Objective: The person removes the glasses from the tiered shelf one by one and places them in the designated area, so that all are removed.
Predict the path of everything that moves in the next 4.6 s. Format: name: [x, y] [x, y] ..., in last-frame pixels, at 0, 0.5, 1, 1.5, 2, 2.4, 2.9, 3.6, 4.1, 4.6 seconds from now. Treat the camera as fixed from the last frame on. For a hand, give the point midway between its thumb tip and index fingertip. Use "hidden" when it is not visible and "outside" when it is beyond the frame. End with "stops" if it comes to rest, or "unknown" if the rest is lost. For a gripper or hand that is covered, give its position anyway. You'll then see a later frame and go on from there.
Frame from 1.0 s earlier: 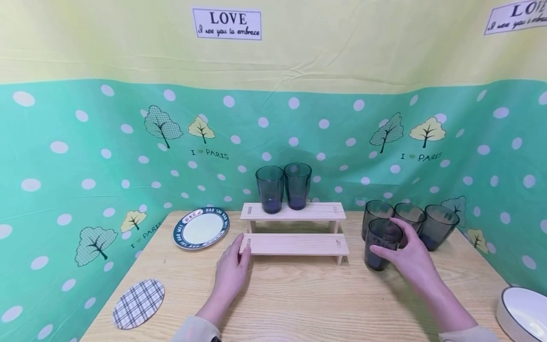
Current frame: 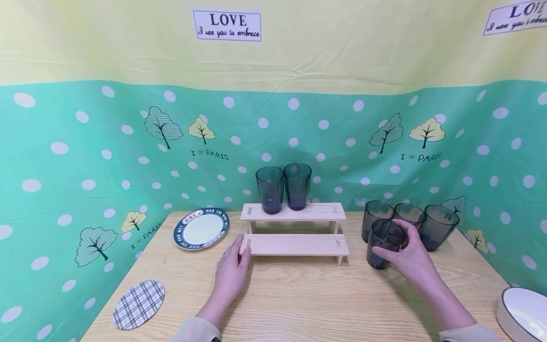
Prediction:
right hand: [385, 234] [389, 227] [377, 202] [339, 184] [314, 172] [307, 169] [299, 170] [295, 171] [295, 172] [304, 170]

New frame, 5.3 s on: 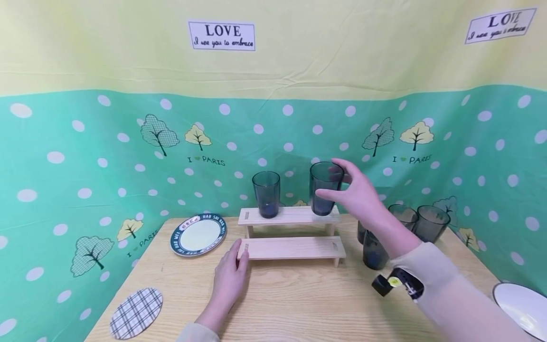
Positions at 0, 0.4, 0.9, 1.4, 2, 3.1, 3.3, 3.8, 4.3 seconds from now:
dark translucent drinking glass: [326, 188] [349, 198] [378, 213] [403, 213] [428, 217] [420, 241] [419, 242] stops
right hand: [323, 173] [349, 183] [380, 198] [405, 200] [433, 198] [417, 228] [416, 230] [411, 233] [408, 233]

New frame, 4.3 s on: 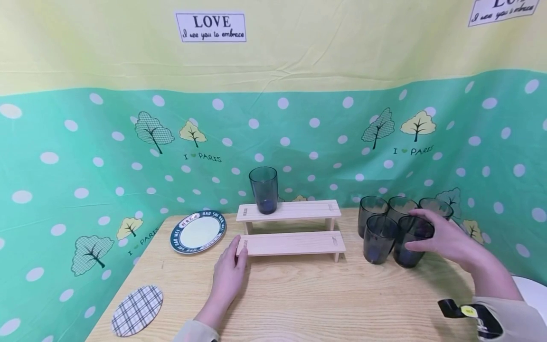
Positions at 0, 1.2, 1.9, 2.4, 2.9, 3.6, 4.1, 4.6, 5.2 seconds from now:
right hand: [409, 228] [413, 209] [354, 186] [311, 181] [279, 178] [262, 175] [258, 177] [260, 179] [267, 179]

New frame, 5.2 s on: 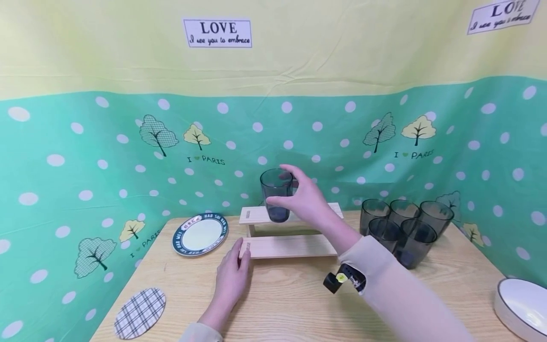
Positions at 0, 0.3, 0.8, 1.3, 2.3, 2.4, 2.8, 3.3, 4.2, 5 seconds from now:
dark translucent drinking glass: [277, 195] [286, 196] [310, 199] [344, 198] [430, 195] [438, 196] [464, 207] [469, 223] [456, 242] [449, 247]
right hand: [271, 181] [280, 182] [304, 183] [340, 180] [429, 175] [439, 176] [467, 185] [474, 204] [457, 226] [449, 231]

